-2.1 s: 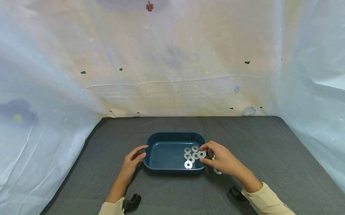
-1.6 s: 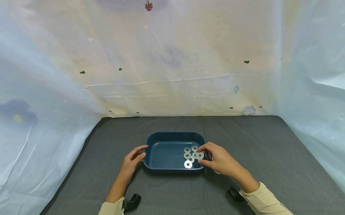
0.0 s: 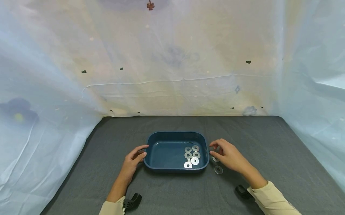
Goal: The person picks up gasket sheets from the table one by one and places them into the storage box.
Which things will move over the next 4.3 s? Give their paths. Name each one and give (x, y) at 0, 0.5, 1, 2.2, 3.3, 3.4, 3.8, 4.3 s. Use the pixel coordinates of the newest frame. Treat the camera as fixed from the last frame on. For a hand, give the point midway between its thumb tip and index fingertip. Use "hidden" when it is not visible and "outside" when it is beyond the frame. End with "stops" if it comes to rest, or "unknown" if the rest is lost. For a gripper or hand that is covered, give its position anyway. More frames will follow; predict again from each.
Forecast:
right hand: (208, 151) (210, 161) (211, 167) (216, 170) (220, 173) (220, 173) (219, 171) (218, 167)

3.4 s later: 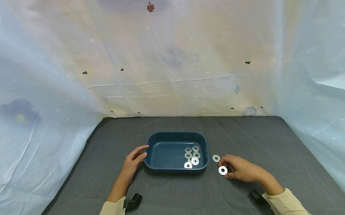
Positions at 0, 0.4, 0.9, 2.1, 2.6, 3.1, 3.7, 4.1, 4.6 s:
silver ring gasket: (223, 170) (222, 168) (221, 164) (217, 156) (214, 154) (211, 153) (207, 152) (203, 153) (196, 155)
right hand: (220, 173) (219, 170) (218, 167) (214, 159) (211, 157) (208, 155) (203, 155) (199, 155) (192, 157)

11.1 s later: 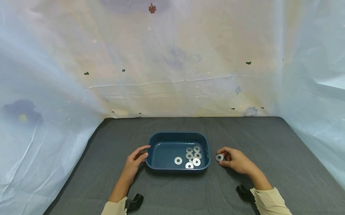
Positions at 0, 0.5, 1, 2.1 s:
silver ring gasket: (219, 158) (221, 150) (219, 145) (199, 139)
right hand: (217, 159) (218, 152) (216, 147) (195, 140)

